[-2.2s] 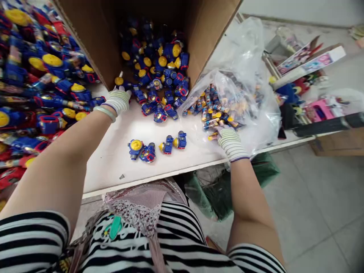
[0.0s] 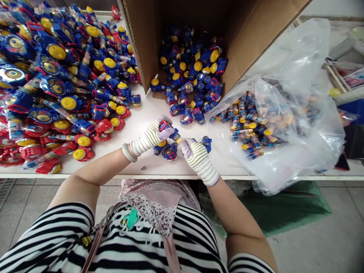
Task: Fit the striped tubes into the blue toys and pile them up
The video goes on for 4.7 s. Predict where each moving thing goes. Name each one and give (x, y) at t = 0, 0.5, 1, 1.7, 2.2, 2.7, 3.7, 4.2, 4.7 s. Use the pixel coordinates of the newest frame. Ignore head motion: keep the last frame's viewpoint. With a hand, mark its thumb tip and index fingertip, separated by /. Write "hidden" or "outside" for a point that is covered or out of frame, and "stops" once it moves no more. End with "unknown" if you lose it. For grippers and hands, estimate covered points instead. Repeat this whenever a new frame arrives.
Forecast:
blue toy with yellow cap: (168, 129) (154, 115) hidden hidden hidden hidden hidden hidden hidden
blue toy with yellow cap: (160, 146) (160, 146) (160, 146) (155, 142) (165, 128) (167, 133) hidden hidden hidden
blue toy with yellow cap: (170, 152) (170, 152) (170, 152) (170, 152) (170, 152) (170, 152) (170, 152) (170, 146) (171, 138)
striped tube with yellow tip: (182, 143) (176, 128) hidden hidden hidden hidden hidden hidden hidden
striped tube with yellow tip: hidden hidden hidden (230, 143) (182, 143) (178, 151) hidden hidden hidden
left hand: (172, 129)/(170, 124) (159, 113)/(156, 105) unknown
right hand: (179, 140)/(178, 144) (191, 142)/(191, 137) (227, 144)/(224, 141) (230, 143)/(232, 140) (178, 145)/(180, 137) (177, 142)/(173, 151) (211, 142)/(209, 138) unknown

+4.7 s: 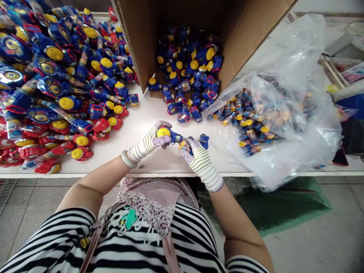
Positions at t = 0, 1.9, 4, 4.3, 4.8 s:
blue toy with yellow cap: (204, 141) (204, 141) (204, 141) (203, 139) (176, 131)
striped tube with yellow tip: hidden hidden (223, 132) (224, 141) (193, 143)
left hand: (168, 135)/(169, 126) (178, 141)/(179, 126) unknown
right hand: (181, 148)/(180, 140) (238, 146)/(248, 142) (223, 134)/(223, 127) (222, 141)/(223, 136) (188, 146)/(188, 137)

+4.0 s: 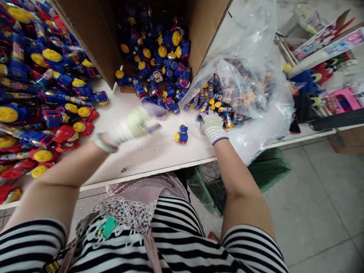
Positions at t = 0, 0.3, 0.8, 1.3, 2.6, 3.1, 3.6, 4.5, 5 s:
blue toy with yellow cap: (181, 136) (181, 129) (149, 126) (144, 130) hidden hidden hidden hidden hidden
blue toy with yellow cap: (160, 110) (160, 110) (160, 110) (160, 110) (160, 110) (154, 119) (144, 132) (147, 140) (118, 128)
striped tube with yellow tip: (201, 118) (203, 128) (172, 135) (163, 146) hidden hidden hidden hidden hidden
striped tube with yellow tip: hidden hidden hidden hidden (217, 126) (185, 133) (167, 139) (162, 152) (146, 143)
right hand: (202, 120)/(201, 114) (201, 128)/(202, 123) (167, 138)/(167, 130) (159, 138)/(155, 145) (216, 129)/(217, 124) (183, 133)/(184, 130) (162, 141)/(163, 135) (160, 138)/(155, 155) (147, 141)/(144, 147)

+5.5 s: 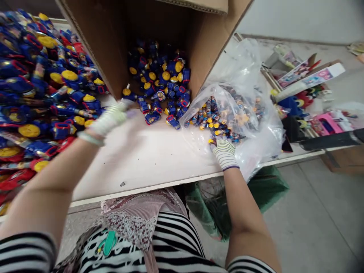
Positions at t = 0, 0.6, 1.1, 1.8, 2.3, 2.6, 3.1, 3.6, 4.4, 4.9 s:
blue toy with yellow cap: (152, 118) (153, 139) (150, 142) (126, 133) hidden hidden hidden hidden hidden hidden
blue toy with yellow cap: (144, 106) (144, 106) (144, 106) (144, 106) (144, 106) (148, 113) (146, 135) (148, 144) (145, 144) (117, 129)
striped tube with yellow tip: (214, 141) (171, 145) (166, 150) (149, 149) hidden hidden hidden hidden hidden hidden
striped tube with yellow tip: hidden hidden hidden hidden (203, 124) (199, 133) (165, 143) (164, 155) (162, 156) (145, 146)
left hand: (150, 117)/(145, 112) (158, 141)/(158, 132) (155, 147)/(155, 139) (126, 128)/(128, 121) unknown
right hand: (213, 145)/(215, 139) (167, 148)/(168, 143) (159, 152)/(162, 154) (154, 143)/(151, 146) (203, 122)/(202, 121) (198, 133)/(199, 129) (162, 147)/(164, 142) (162, 147)/(157, 158) (160, 146)/(154, 160) (152, 149)/(148, 149)

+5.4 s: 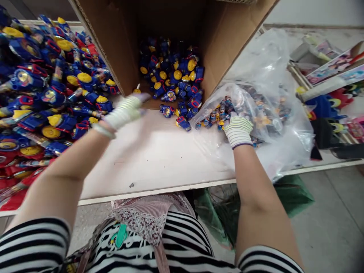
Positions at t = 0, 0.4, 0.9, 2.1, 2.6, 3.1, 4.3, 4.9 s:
blue toy with yellow cap: (167, 111) (166, 120) (156, 138) outside hidden hidden hidden hidden
blue toy with yellow cap: (183, 123) (183, 123) (183, 123) (183, 123) (182, 122) (173, 133) (165, 145) (165, 149)
striped tube with yellow tip: (224, 124) (215, 133) (174, 149) (26, 37) hidden hidden hidden hidden
striped tube with yellow tip: hidden hidden hidden hidden hidden (212, 132) (180, 158) (178, 164)
right hand: (226, 120)/(230, 115) (212, 134)/(215, 129) (172, 152)/(172, 144) unknown

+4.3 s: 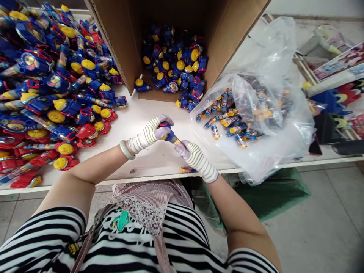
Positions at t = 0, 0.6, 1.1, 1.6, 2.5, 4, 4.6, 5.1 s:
blue toy with yellow cap: (167, 132) (167, 136) (126, 110) hidden hidden hidden hidden hidden
blue toy with yellow cap: (142, 86) (142, 86) (142, 86) (142, 86) (153, 131) (155, 130) (141, 119) (133, 120)
striped tube with yellow tip: (181, 146) (179, 151) (151, 121) hidden hidden hidden hidden hidden
striped tube with yellow tip: (188, 170) (188, 170) (188, 170) (188, 166) (171, 135) (168, 144) (156, 135) (139, 139)
left hand: (168, 130)/(171, 126) (169, 133)/(173, 129) (137, 116)/(143, 116) unknown
right hand: (175, 145)/(176, 149) (177, 140)/(169, 153) (171, 154)/(169, 147) (185, 165)/(186, 163) (171, 140)/(169, 134) (165, 141)/(164, 147) (156, 134)/(160, 142) (142, 132)/(141, 144)

